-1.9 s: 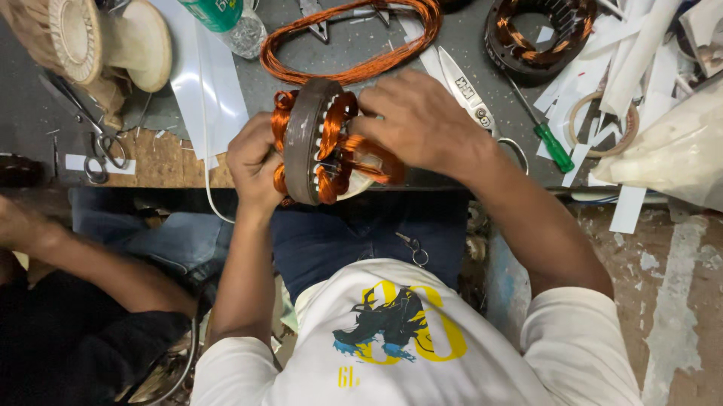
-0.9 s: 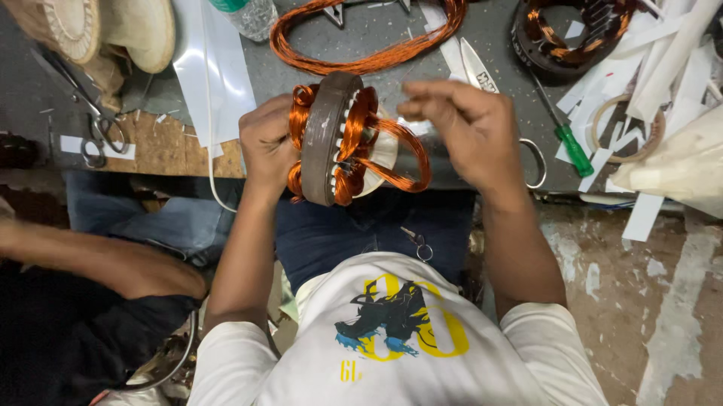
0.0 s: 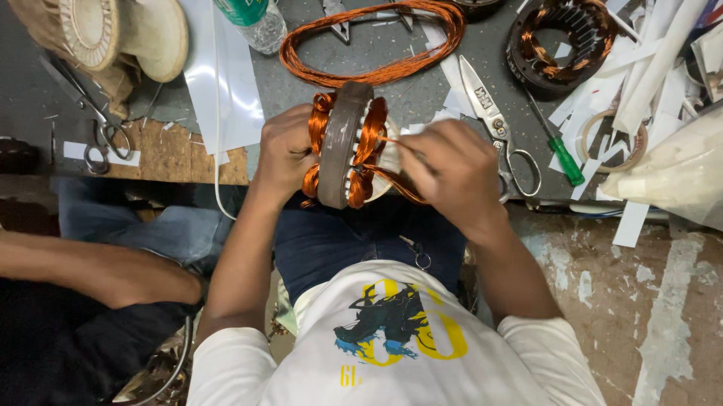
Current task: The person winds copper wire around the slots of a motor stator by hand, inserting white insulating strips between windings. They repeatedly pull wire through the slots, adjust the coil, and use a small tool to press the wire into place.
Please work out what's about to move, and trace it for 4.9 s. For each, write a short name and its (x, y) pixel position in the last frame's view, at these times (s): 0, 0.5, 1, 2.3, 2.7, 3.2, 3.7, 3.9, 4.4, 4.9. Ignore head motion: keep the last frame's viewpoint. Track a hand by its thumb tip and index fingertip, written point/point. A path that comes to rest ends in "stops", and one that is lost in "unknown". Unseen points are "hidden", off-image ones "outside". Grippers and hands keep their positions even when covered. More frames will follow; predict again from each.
small white insulating strip: hidden hidden hidden hidden (415, 158) (467, 176) (489, 168) (494, 176) (472, 159) hidden
left hand: (331, 148)/(331, 133) (337, 140)/(328, 129) (322, 136)/(327, 121) (334, 139)/(327, 112) (330, 136)/(328, 113) (317, 141)/(323, 111) (315, 144)/(319, 118) (317, 140)/(318, 117) (322, 135)/(323, 115) (327, 131)/(323, 108)
right hand: (406, 153)/(413, 145) (383, 141)/(383, 130) (383, 135)/(387, 126) (422, 172)/(417, 151) (432, 189)/(425, 150) (474, 177)/(473, 165) (477, 179)/(489, 154) (489, 180)/(493, 163) (470, 156)/(480, 149) (387, 139)/(388, 132)

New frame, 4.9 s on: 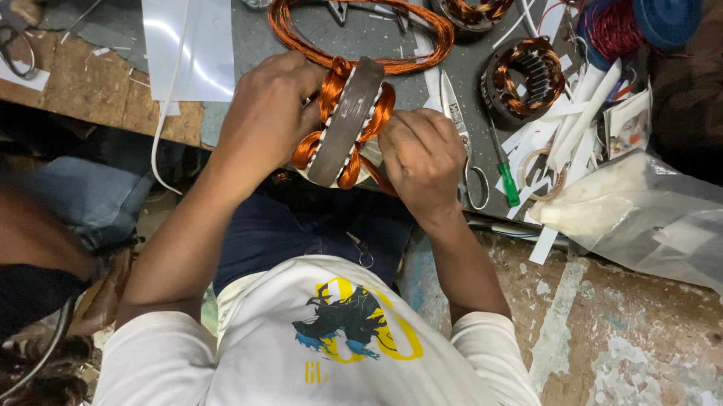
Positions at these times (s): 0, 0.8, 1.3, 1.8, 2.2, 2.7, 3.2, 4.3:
left hand: (321, 107)/(324, 83) (320, 109)/(326, 85) (314, 108)/(324, 84) (313, 109)/(325, 84) (314, 110)/(328, 81) (313, 109)/(323, 84) (282, 88)/(278, 69) (350, 149)/(340, 140)
right hand: (383, 129)/(388, 123) (383, 135)/(389, 129) (380, 133)/(385, 124) (376, 140)/(385, 136) (381, 131)/(386, 123) (373, 120)/(391, 121) (394, 131)/(400, 114) (393, 176)/(385, 166)

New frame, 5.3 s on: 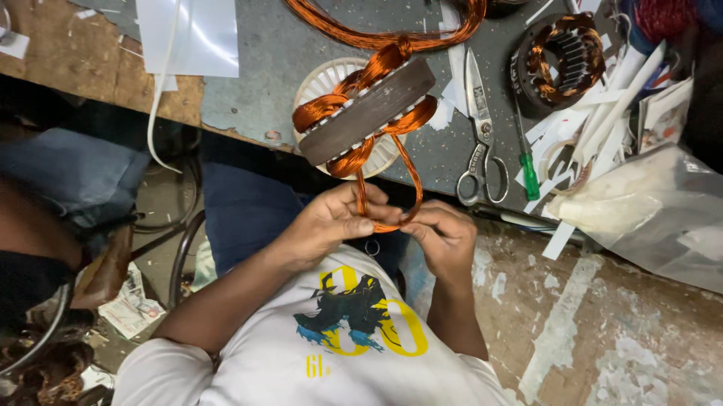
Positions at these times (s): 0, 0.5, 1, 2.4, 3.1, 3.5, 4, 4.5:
motor stator with copper windings: (365, 111) (369, 108) (365, 107) (346, 104) (358, 102) (368, 106) (359, 116) (357, 114)
left hand: (368, 227)/(381, 200) (379, 215)/(377, 207) (374, 220)/(373, 212) (385, 219)/(406, 197) (268, 90)/(260, 44) (336, 141)/(355, 86) (344, 127)/(361, 100) (318, 102)/(335, 77)
right hand: (403, 222)/(406, 218) (407, 246)/(414, 214) (443, 204)/(423, 197) (410, 161)/(401, 160) (362, 168)/(360, 149) (398, 140)/(397, 125) (381, 153)/(391, 142) (377, 152)/(393, 143)

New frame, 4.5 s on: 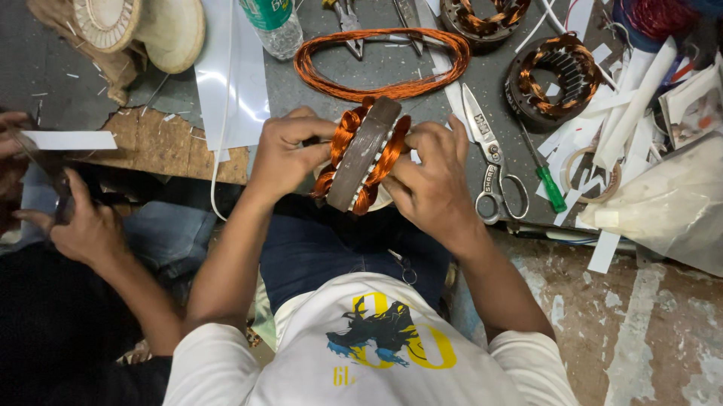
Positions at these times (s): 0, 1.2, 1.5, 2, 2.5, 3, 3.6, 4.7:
small white insulating strip: hidden (450, 142) (443, 147) (421, 195) (430, 201) (422, 203) (411, 214) hidden
left hand: (332, 151)/(342, 130) (318, 164)/(334, 144) (320, 161)/(337, 146) (327, 159)/(331, 148) (330, 157)/(336, 146) stops
right hand: (385, 183)/(397, 173) (423, 190)/(420, 173) (435, 180)/(445, 156) (416, 218)/(425, 202) (435, 204)/(437, 187) (423, 211)/(429, 193) (416, 217)/(417, 212) (393, 188)/(387, 179)

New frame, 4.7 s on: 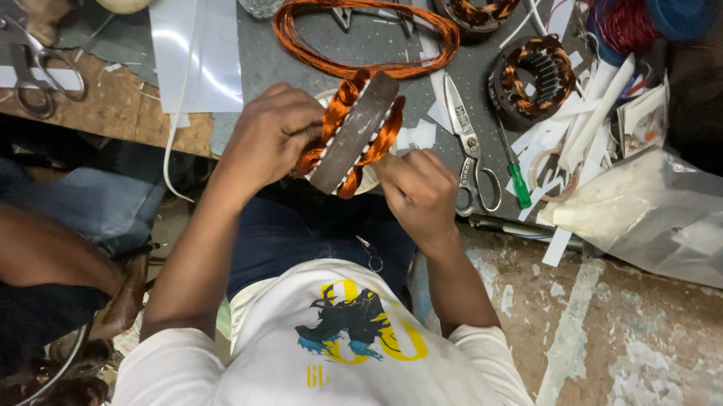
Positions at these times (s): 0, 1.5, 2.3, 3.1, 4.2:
motor stator with copper windings: (354, 133) (349, 121) (340, 129) (335, 122) (323, 129)
left hand: (313, 133)/(323, 116) (337, 129)/(349, 115) (348, 125)/(351, 124) (334, 135)/(341, 112) (325, 128)/(328, 113)
right hand: (381, 170)/(377, 160) (392, 143)/(391, 129) (394, 164)/(389, 149) (397, 133)/(398, 122) (390, 140)/(403, 130)

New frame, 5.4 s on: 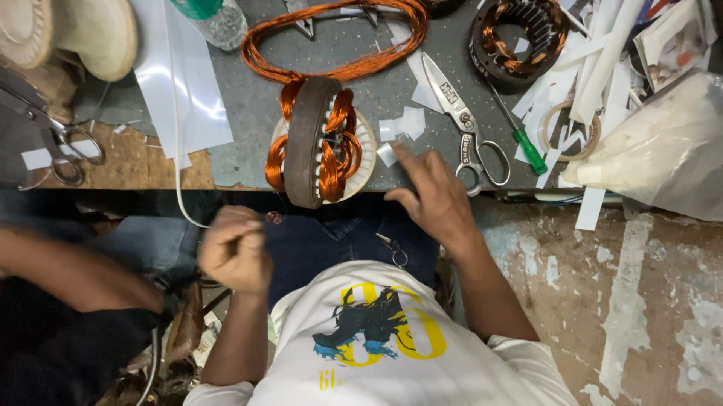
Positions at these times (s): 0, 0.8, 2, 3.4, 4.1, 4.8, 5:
motor stator with copper windings: (313, 142) (313, 142) (312, 134) (311, 126) (324, 128) stops
small white insulating strip: (387, 153) (361, 224) (342, 136) hidden hidden hidden hidden
left hand: (256, 233)/(250, 226) (354, 233)/(358, 211) (295, 141)/(291, 126) (255, 154)/(281, 129) (271, 149)/(292, 139) (277, 153)/(291, 143) (279, 153)/(288, 144)
right hand: (389, 197)/(399, 151) (369, 224)/(370, 207) (357, 143)/(355, 136) (373, 153)/(343, 140) (367, 159)/(350, 135) (368, 169)/(356, 149) (363, 157)/(362, 147)

